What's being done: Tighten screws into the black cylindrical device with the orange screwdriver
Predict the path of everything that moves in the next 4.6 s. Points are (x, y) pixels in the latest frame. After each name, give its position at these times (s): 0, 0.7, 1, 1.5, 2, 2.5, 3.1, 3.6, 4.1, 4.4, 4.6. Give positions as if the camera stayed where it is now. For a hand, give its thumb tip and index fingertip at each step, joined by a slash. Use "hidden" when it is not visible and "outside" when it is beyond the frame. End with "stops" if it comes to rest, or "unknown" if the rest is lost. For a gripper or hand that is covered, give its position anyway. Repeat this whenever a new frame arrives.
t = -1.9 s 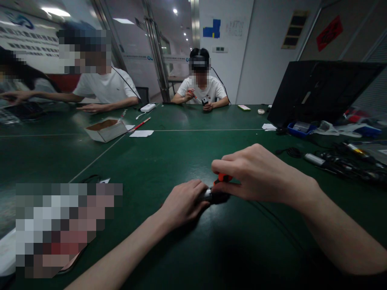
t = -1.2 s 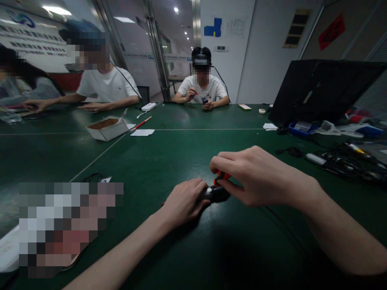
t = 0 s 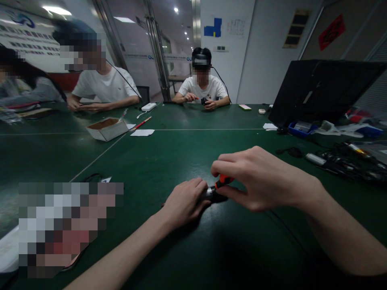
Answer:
right hand: (223, 187)/(225, 184) (222, 187)/(220, 178) (219, 180)/(222, 175) (219, 179)/(219, 174) (221, 179)/(220, 175) (224, 182)/(221, 178) (221, 180)/(220, 175) (220, 179)/(219, 176) (224, 182)/(222, 179) (222, 181)/(223, 179) (222, 184)/(223, 179)

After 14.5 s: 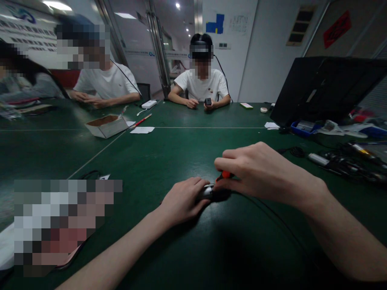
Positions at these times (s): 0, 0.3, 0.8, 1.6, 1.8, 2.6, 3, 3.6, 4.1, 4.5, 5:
right hand: (219, 179)/(225, 174) (225, 179)/(219, 174) (224, 185)/(219, 177) (218, 177)/(219, 170) (215, 183)/(229, 173) (223, 180)/(216, 172) (218, 182)/(225, 175) (213, 179)/(228, 173) (220, 179)/(216, 174) (212, 178)/(228, 171) (222, 181)/(215, 180)

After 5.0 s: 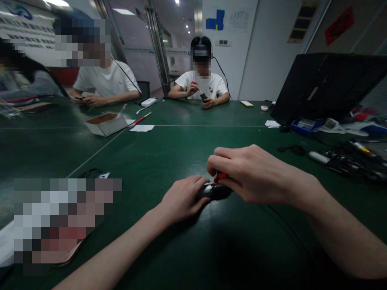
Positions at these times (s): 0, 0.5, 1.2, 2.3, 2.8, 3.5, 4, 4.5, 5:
orange and black screwdriver: (220, 176) (219, 174) (225, 174) (224, 171) (221, 168) (213, 158) (218, 156) (217, 153) (214, 151)
right hand: (223, 179)/(215, 178) (211, 175)/(212, 173) (218, 191)/(221, 190) (211, 191)/(214, 184) (210, 172)/(216, 165) (215, 162)/(205, 147) (211, 153)/(214, 140) (211, 148)/(213, 135) (214, 143)/(210, 132)

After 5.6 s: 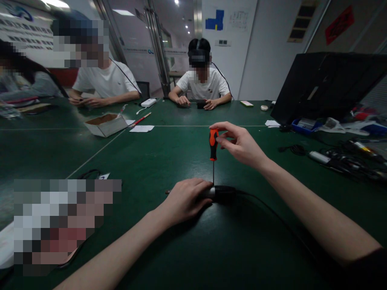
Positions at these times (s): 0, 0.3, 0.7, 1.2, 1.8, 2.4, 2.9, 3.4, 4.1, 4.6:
right hand: (216, 140)/(211, 132) (212, 143)/(222, 131) (215, 142)/(208, 131) (213, 142)/(215, 132) (213, 142)/(218, 131) (212, 142)/(222, 129) (212, 142)/(217, 131) (214, 141)/(211, 131) (215, 140)/(212, 131) (213, 141)/(221, 131)

